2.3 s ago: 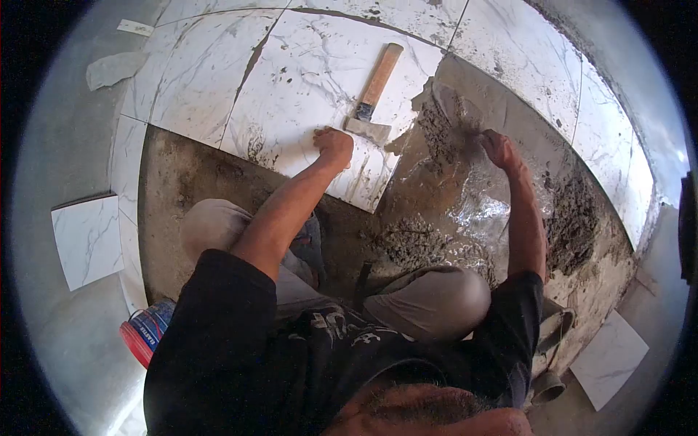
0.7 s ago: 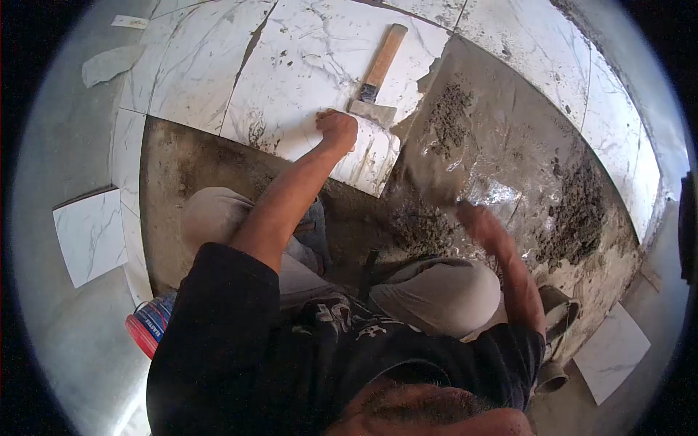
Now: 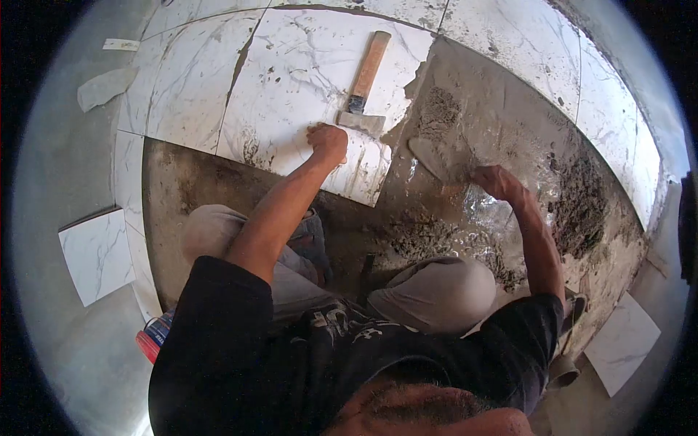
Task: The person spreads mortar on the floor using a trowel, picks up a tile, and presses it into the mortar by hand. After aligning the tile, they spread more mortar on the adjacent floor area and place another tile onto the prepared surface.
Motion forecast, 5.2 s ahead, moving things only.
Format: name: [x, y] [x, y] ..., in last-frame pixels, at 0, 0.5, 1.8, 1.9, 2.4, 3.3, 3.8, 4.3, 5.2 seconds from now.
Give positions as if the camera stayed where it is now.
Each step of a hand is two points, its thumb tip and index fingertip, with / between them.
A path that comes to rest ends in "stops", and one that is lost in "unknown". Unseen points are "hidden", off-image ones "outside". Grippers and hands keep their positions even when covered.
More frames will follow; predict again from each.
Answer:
metal trowel with wooden handle: [442, 163] [467, 112] [440, 183] [445, 151] [450, 129] [434, 185] [423, 191] [585, 246] [578, 238]
right hand: [477, 177]/[476, 169] [493, 112]/[497, 114] [467, 191]/[468, 189] [481, 178]/[478, 169] [476, 162]/[472, 154] [452, 211]/[451, 210] [452, 206]/[453, 201] [568, 252]/[568, 258] [574, 244]/[573, 245]

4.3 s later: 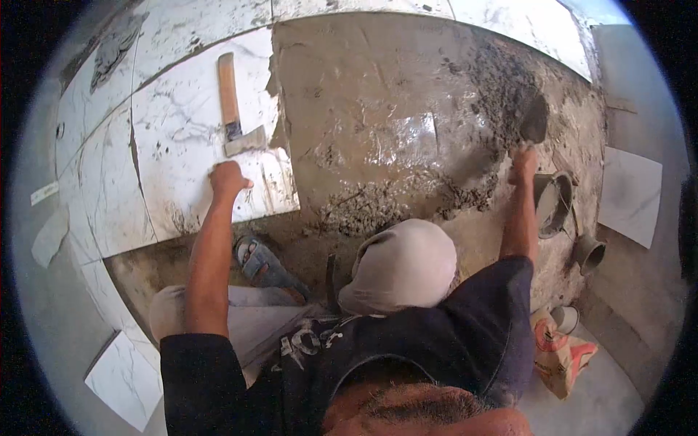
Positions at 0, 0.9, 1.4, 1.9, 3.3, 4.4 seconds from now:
metal trowel with wooden handle: [533, 124] [523, 122] [484, 137] [357, 159] [345, 164] [356, 152]
right hand: [520, 140]/[524, 146] [522, 130]/[522, 131] [496, 155]/[488, 156] [388, 184]/[389, 176] [386, 181]/[380, 173] [389, 140]/[390, 133]

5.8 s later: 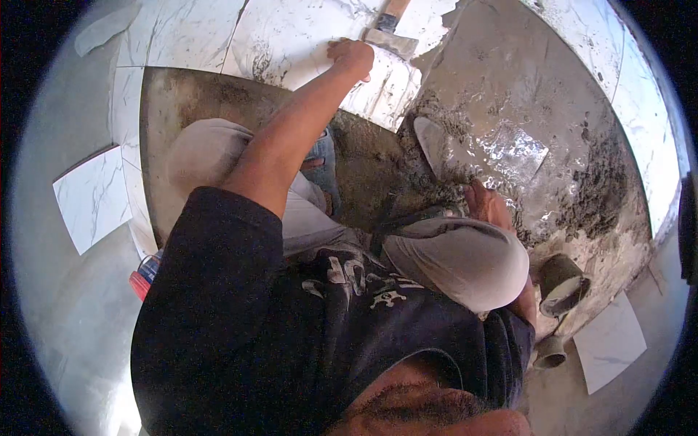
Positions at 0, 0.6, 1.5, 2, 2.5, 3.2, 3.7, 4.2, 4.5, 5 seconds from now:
metal trowel with wooden handle: [441, 156] [461, 123] [465, 112] [480, 85] [483, 74] [498, 14] [473, 78] [497, 45] [488, 35] [452, 134]
right hand: [465, 194]/[466, 187] [490, 149]/[496, 148] [500, 133]/[507, 134] [512, 98]/[523, 103] [522, 108]/[513, 91] [513, 37]/[514, 44] [502, 127]/[498, 113] [510, 80]/[513, 79] [507, 75]/[507, 70] [483, 164]/[482, 161]

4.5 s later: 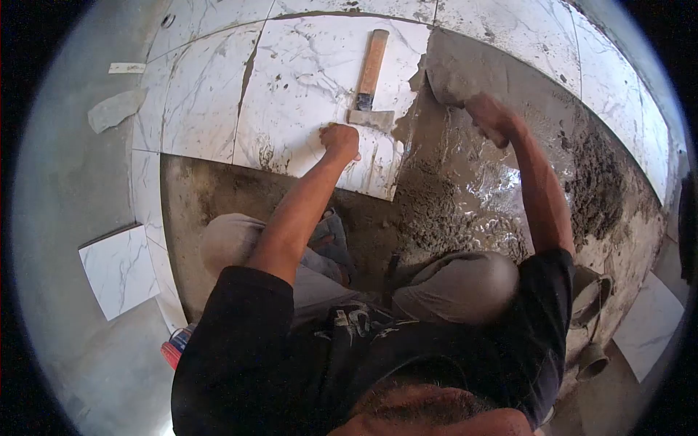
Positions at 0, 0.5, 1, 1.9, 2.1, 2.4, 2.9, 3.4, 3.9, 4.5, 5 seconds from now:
metal trowel with wooden handle: [448, 88] [436, 192] [481, 84] [461, 135] [472, 153] [463, 184] [470, 201] [463, 187] [514, 236] [544, 237] [470, 109]
right hand: [473, 121]/[473, 116] [468, 212]/[467, 209] [472, 117]/[475, 108] [470, 177]/[474, 180] [468, 191]/[471, 191] [459, 224]/[464, 223] [459, 235]/[464, 235] [457, 225]/[462, 227] [495, 260]/[497, 264] [533, 250]/[527, 249] [478, 139]/[482, 141]

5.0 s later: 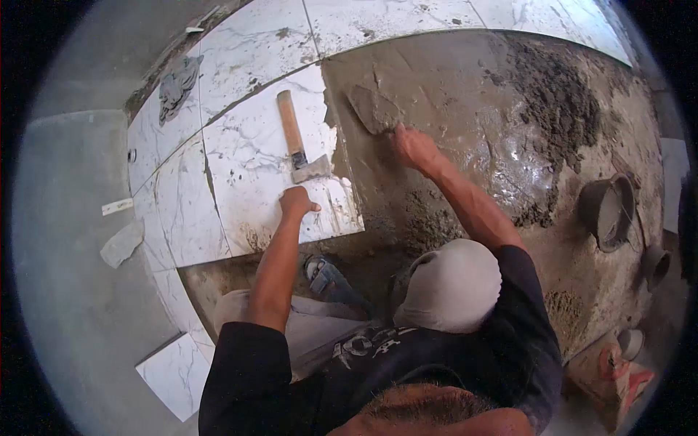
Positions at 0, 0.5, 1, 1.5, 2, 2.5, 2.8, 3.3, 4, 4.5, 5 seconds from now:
metal trowel with wooden handle: [376, 113] [517, 106] [533, 151] [543, 123] [529, 105] [551, 132] [555, 138] [562, 138] [546, 136] stops
left hand: [317, 207]/[301, 197] [317, 207]/[302, 198] [317, 207]/[303, 197] [317, 208]/[303, 196] [318, 207]/[301, 197] [317, 207]/[301, 197] [316, 207]/[301, 197] [311, 216]/[301, 210] [242, 361]/[253, 346] [155, 326]/[174, 333] [589, 348]/[585, 324]
right hand: [399, 135]/[406, 133] [524, 126]/[526, 135] [527, 174]/[528, 178] [549, 146]/[557, 149] [544, 135]/[547, 138] [558, 144]/[557, 150] [558, 156]/[562, 160] [505, 158]/[503, 157] outside outside unknown

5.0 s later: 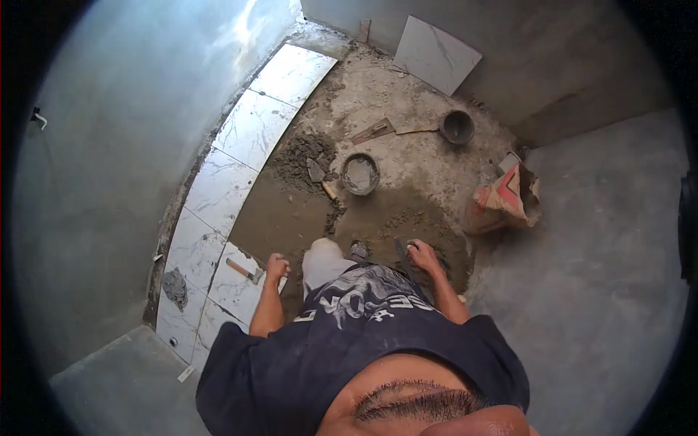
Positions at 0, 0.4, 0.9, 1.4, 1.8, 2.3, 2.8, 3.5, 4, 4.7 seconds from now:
white marble tile with terracotta back: [436, 56] [436, 56] [436, 56] [436, 56] [437, 60] [437, 55] [436, 55] [425, 75] [416, 94] [343, 203]
left hand: [285, 258]/[285, 255] [326, 231]/[326, 234] [348, 91]/[349, 94] [387, 125]/[384, 129] [416, 72]/[411, 79] [412, 28]/[407, 31] [411, 21]/[406, 23] [393, 43]/[393, 46] [379, 81]/[380, 83] [317, 283]/[318, 281]
right hand: [409, 245]/[409, 240] [422, 206]/[421, 205] [473, 182]/[473, 186] [479, 71]/[478, 75] [479, 63]/[481, 70] [479, 63]/[481, 66] [480, 70]/[480, 74] [463, 95]/[465, 103] [468, 97]/[475, 106] [371, 134]/[386, 133]

